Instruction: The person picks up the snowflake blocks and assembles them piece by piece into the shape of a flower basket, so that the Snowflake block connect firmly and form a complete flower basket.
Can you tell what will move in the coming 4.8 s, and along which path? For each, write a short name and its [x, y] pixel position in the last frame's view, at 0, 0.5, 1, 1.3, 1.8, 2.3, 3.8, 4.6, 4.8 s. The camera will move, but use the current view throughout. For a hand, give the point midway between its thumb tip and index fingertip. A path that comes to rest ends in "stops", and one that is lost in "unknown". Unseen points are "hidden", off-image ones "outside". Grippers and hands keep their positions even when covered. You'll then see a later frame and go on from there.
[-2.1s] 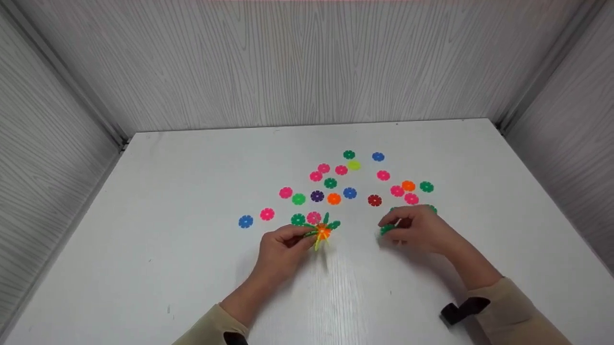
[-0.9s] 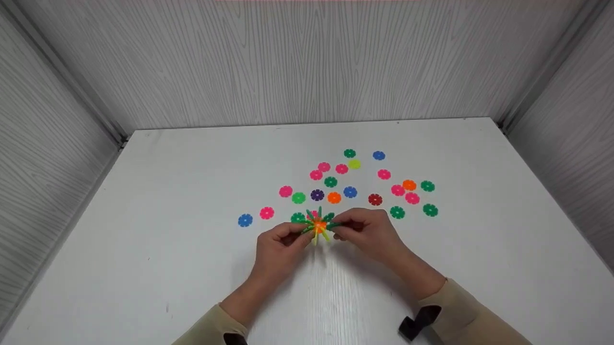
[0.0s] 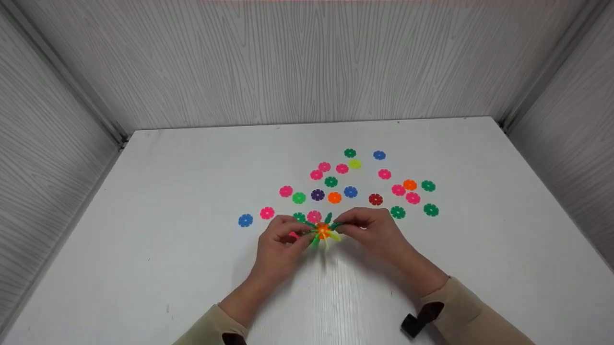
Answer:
green snowflake block: [336, 224] [336, 230] [334, 228] [334, 228] [336, 231] [337, 233] [337, 233] [337, 237] hidden
red snowflake block: [376, 199] [376, 199] [376, 199] [376, 199] [376, 199] [375, 199] [376, 202] [334, 219] [333, 219]
right hand: [331, 221] [331, 225] [328, 224] [331, 224] [367, 188] [366, 192] [366, 199] [323, 217] [323, 216]

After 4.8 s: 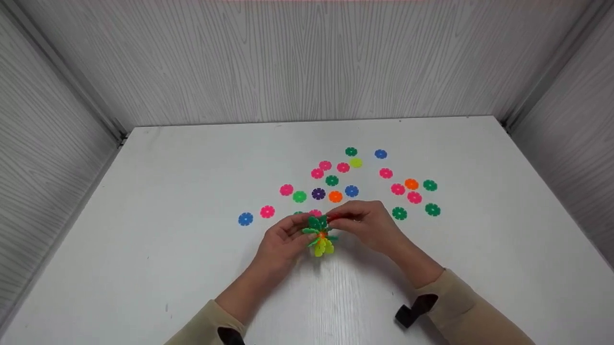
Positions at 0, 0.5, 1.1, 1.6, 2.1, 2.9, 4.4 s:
red snowflake block: [334, 218] [333, 216] [332, 219] [332, 218] [331, 220] [314, 217] [305, 226]
green snowflake block: [399, 213] [399, 213] [399, 213] [399, 213] [399, 213] [399, 213] [327, 222]
right hand: [324, 215] [327, 207] [326, 213] [327, 212] [326, 213] [388, 199] [323, 216]

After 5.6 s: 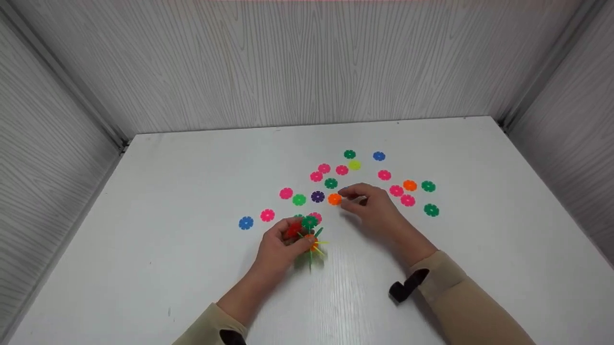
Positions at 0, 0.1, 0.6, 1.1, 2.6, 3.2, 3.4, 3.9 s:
red snowflake block: [294, 230] [293, 230] [293, 234] [293, 238] [292, 240] stops
green snowflake block: [309, 222] [309, 223] [306, 224] [306, 227] [303, 228] [300, 228] stops
orange snowflake block: [335, 199] [335, 199] [338, 204] [337, 219] [320, 225] [316, 222] stops
blue snowflake block: [351, 193] [351, 193] [351, 193] [351, 193] [351, 193] [351, 193] [351, 194] [352, 210]
right hand: [336, 196] [333, 194] [330, 199] [333, 212] [321, 214] [345, 188] [343, 189] [344, 207]

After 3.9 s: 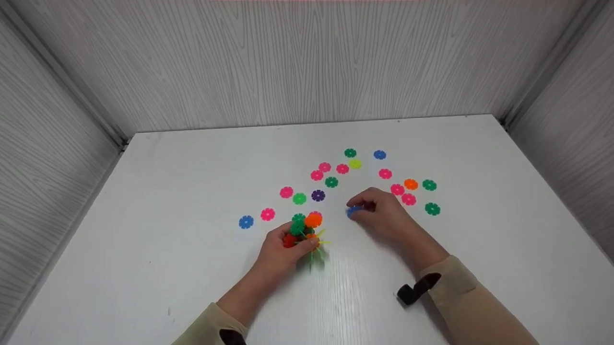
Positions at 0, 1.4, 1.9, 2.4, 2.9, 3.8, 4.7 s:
snowflake block flower basket assembly: [311, 241] [309, 238] [309, 238] [323, 246] [321, 244] [321, 244] [313, 239]
red snowflake block: [289, 241] [288, 240] [287, 240] [309, 262] [307, 260] [307, 260] [314, 263]
green snowflake block: [297, 226] [295, 228] [295, 226] [303, 240] [300, 237] [300, 237] [300, 257]
orange snowflake block: [313, 220] [312, 220] [311, 220] [314, 230] [310, 226] [310, 227] [294, 235]
blue snowflake block: [353, 209] [327, 226] [326, 226] [329, 226] [326, 221] [327, 222] [303, 220]
pink snowflake block: [397, 189] [397, 189] [397, 189] [397, 189] [397, 189] [398, 191] [328, 218]
right hand: [344, 206] [320, 220] [319, 218] [324, 213] [386, 180] [388, 185] [322, 214]

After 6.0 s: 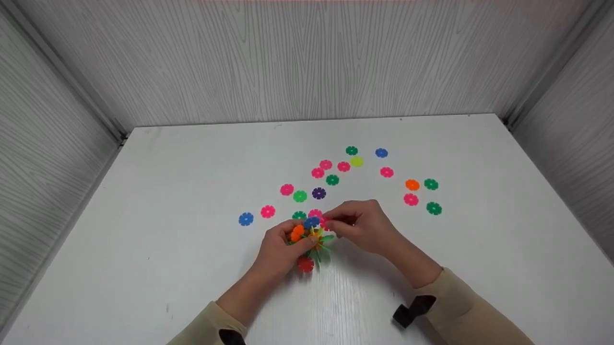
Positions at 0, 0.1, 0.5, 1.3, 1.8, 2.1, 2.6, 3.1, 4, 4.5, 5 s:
snowflake block flower basket assembly: [314, 241] [314, 240] [309, 234] [285, 216] [303, 227] [305, 229] [306, 231] [306, 230] [278, 220] [265, 214] [284, 221]
red snowflake block: [305, 265] [305, 266] [303, 258] [283, 239] [302, 251] [306, 254] [307, 257] [308, 256] [289, 239] [276, 234] [301, 238]
green snowflake block: hidden hidden hidden hidden [290, 247] [292, 250] hidden hidden [269, 241] [255, 235] [283, 245]
orange snowflake block: [297, 233] [298, 233] [291, 228] [265, 213] [282, 225] [286, 230] [288, 231] [289, 230] [262, 230] [247, 229] [270, 241]
blue snowflake block: [311, 222] [313, 223] [305, 217] [275, 199] [292, 211] [296, 214] [297, 216] [298, 216] [258, 211] [243, 207] [263, 220]
pink snowflake block: [324, 223] [324, 224] [320, 217] [289, 197] [306, 207] [309, 209] [311, 212] [312, 212] [269, 199] [253, 196] [269, 207]
pink snowflake block: [316, 214] [316, 214] [316, 214] [319, 219] [333, 220] [328, 216] [325, 219] [323, 216] [286, 199] [271, 193] [287, 200]
pink snowflake block: hidden hidden hidden [297, 231] [297, 231] [297, 231] [297, 231] [297, 231] [297, 231] [295, 232] [315, 228]
left hand: [312, 226] [312, 226] [305, 219] [278, 203] [297, 214] [302, 218] [303, 219] [304, 218] [273, 202] [257, 197] [282, 208]
right hand: [318, 218] [318, 219] [322, 208] [312, 214] [327, 214] [322, 211] [320, 215] [318, 215] [307, 212] [290, 227] [310, 221]

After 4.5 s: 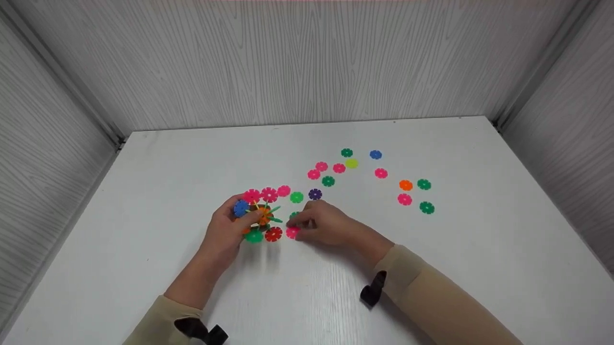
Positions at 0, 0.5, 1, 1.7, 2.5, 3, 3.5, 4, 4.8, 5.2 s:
snowflake block flower basket assembly: [263, 215] [282, 221] [304, 228] [304, 229] [312, 235] [310, 237] [277, 221] [260, 216] [292, 223] [310, 232]
red snowflake block: [273, 234] [298, 238] [321, 243] [321, 245] [333, 244] [332, 239] [297, 221] [280, 216] [312, 217] [330, 227]
green snowflake block: [253, 236] [281, 244] [306, 252] [305, 253] [321, 257] [323, 255] [289, 236] [273, 232] [310, 234] [327, 244]
orange snowflake block: [246, 230] [268, 241] [292, 249] [294, 251] [306, 256] [307, 258] [273, 243] [257, 238] [298, 245] [316, 253]
blue snowflake block: [241, 208] [260, 220] [283, 228] [284, 229] [294, 246] [295, 252] [261, 237] [245, 234] [281, 244] [300, 253]
pink snowflake block: [251, 196] [267, 207] [286, 216] [290, 217] [295, 225] [290, 230] [254, 214] [236, 211] [269, 216] [291, 225]
pink snowflake block: [269, 195] [284, 201] [303, 209] [306, 210] [307, 217] [299, 220] [263, 204] [246, 201] [274, 209] [297, 218]
pink snowflake block: [293, 232] [311, 228] [326, 213] [320, 216] [321, 217] [315, 216] [279, 199] [261, 195] [287, 204] [308, 213]
green snowflake block: [295, 217] [295, 217] hidden hidden hidden hidden hidden [295, 218] [326, 224] [342, 203]
left hand: [255, 198] [279, 209] [299, 216] [300, 217] [307, 216] [309, 224] [275, 207] [257, 201] [293, 213] [310, 218]
right hand: [287, 228] [307, 221] [322, 205] [316, 208] [317, 208] [318, 204] [303, 211] [291, 214] [319, 216] [336, 196]

